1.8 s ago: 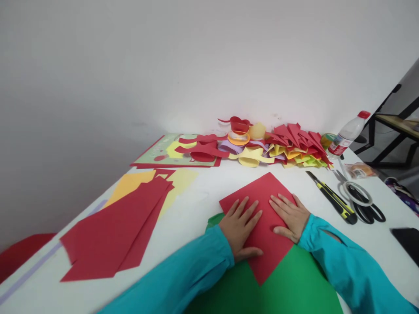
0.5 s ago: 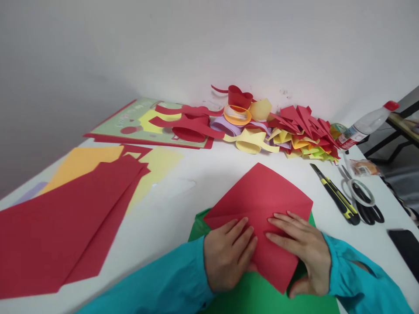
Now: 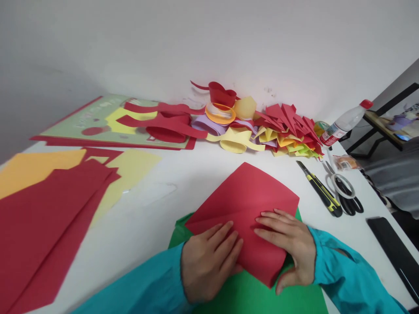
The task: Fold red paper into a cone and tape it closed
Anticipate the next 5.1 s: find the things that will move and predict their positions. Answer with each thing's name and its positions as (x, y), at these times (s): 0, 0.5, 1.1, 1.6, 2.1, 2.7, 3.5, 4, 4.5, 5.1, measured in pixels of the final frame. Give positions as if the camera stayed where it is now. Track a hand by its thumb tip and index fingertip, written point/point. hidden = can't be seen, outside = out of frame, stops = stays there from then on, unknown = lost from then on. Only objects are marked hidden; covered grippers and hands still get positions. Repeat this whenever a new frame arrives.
red square paper sheet: (249, 218) (247, 211) (248, 208) stops
left hand: (242, 261)/(243, 243) (240, 260)/(240, 238) (242, 257)/(257, 239) (242, 250)/(256, 237) (242, 249)/(255, 238) (243, 248)/(254, 237) (244, 253)/(255, 237) (246, 289)/(261, 248) (244, 289)/(260, 248) (243, 285)/(260, 250)
right hand: (273, 294)/(255, 231) (276, 243)/(268, 225) (267, 231)/(259, 222) (265, 235)/(260, 224) (265, 236)/(261, 229) (265, 235)/(261, 229) (264, 235)/(257, 229) (262, 240)/(258, 233) (260, 245)/(261, 226) (289, 237)/(283, 223)

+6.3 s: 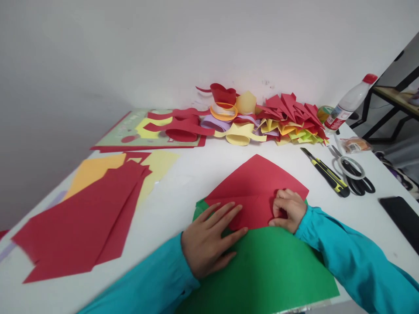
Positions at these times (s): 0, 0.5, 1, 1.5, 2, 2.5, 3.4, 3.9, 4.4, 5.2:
red square paper sheet: (257, 193) (256, 194) (256, 188) (256, 187) (251, 183) (253, 178) (257, 174) (248, 182) (248, 182) (244, 183)
left hand: (235, 249)/(249, 230) (226, 241)/(232, 239) (257, 221)/(255, 225) (257, 225)/(260, 223) (250, 215)/(252, 215) (243, 206)/(243, 206) (234, 198)/(237, 198) (254, 218)/(258, 217) (254, 222)/(259, 220) (251, 214)/(256, 213)
right hand: (268, 224)/(276, 217) (268, 224)/(276, 217) (265, 222)/(264, 218) (262, 220)/(261, 226) (269, 211)/(267, 214) (275, 201)/(271, 203) (276, 199)/(271, 199) (264, 216)/(258, 215) (263, 217)/(261, 217) (267, 211)/(264, 210)

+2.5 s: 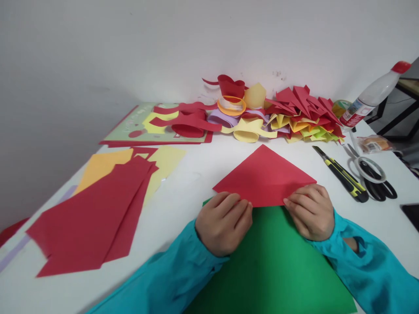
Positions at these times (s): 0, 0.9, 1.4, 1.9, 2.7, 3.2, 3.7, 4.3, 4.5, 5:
red square paper sheet: (264, 179) (269, 175) (259, 182) (259, 183) (254, 184) (247, 181) (245, 180) (243, 170) (244, 165) (250, 164)
left hand: (253, 209)/(254, 210) (245, 201)/(248, 202) (266, 223)/(270, 222) (266, 228)/(270, 225) (262, 219)/(268, 218) (256, 214)/(261, 212) (256, 213)/(260, 212) (251, 201)/(256, 202) (254, 195)/(260, 195) (257, 193)/(261, 194)
right hand: (288, 205)/(283, 207) (290, 203)/(283, 203) (277, 221)/(270, 220) (274, 222)/(272, 222) (279, 215)/(276, 215) (288, 205)/(285, 204) (292, 201)/(289, 199) (265, 197)/(259, 195) (268, 196)/(259, 197) (264, 197)/(261, 199)

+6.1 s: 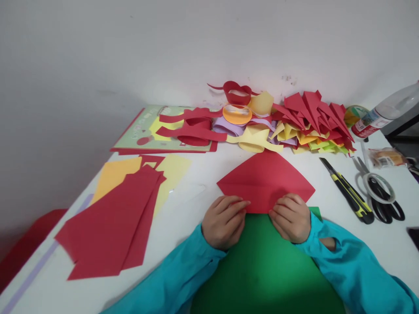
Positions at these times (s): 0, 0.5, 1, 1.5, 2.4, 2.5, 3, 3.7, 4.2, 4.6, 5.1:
red square paper sheet: (265, 184) (265, 186) (261, 186) (267, 185) (252, 188) (252, 189) (249, 188) (246, 187) (245, 186) (245, 187) (252, 189)
left hand: (246, 213)/(249, 216) (242, 215)/(245, 220) (240, 216)/(243, 223) (237, 211)/(241, 216) (258, 225)/(262, 225) (258, 226)/(262, 225) (253, 222)/(260, 221) (250, 219)/(256, 217) (250, 219)/(255, 217) (250, 218)/(255, 218) (257, 227)/(263, 226)
right hand: (270, 214)/(270, 216) (272, 217)/(269, 217) (275, 217)/(272, 216) (276, 216)/(274, 215) (265, 227)/(261, 227) (265, 227)/(262, 227) (270, 223)/(266, 220) (275, 216)/(270, 213) (279, 213)/(275, 211) (281, 211)/(277, 209) (266, 227)/(262, 226)

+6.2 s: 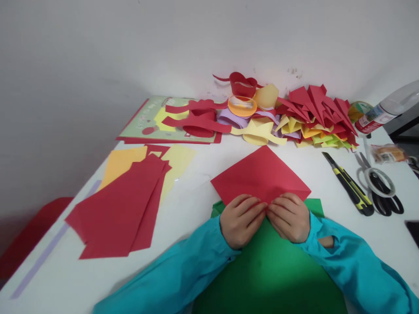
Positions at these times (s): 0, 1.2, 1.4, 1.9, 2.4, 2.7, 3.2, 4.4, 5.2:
red square paper sheet: (261, 179) (271, 173) (273, 170) (269, 175) (267, 178) (265, 178) stops
left hand: (263, 215)/(267, 215) (241, 194)/(247, 194) (238, 191)/(244, 190) (250, 200)/(254, 199) (251, 198)/(253, 197) (252, 195)/(254, 190) (273, 222)/(271, 202) stops
right hand: (269, 214)/(266, 216) (284, 198)/(279, 196) (285, 196)/(281, 193) (275, 204)/(273, 199) (276, 197)/(277, 194) (277, 191)/(279, 192) (276, 190)/(277, 187) (276, 205)/(273, 194) (277, 206)/(274, 197)

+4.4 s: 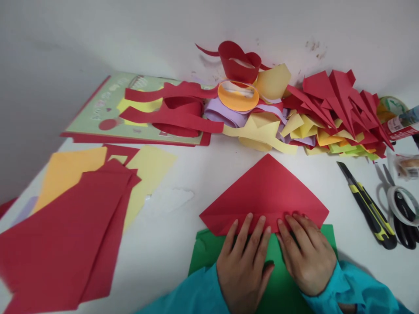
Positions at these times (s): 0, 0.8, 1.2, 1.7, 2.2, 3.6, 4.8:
left hand: (272, 259)/(272, 229) (274, 261)/(272, 229) (276, 262)/(273, 229) (275, 262)/(273, 229) (273, 261)/(273, 228) (269, 256)/(269, 231) (251, 240)/(246, 232)

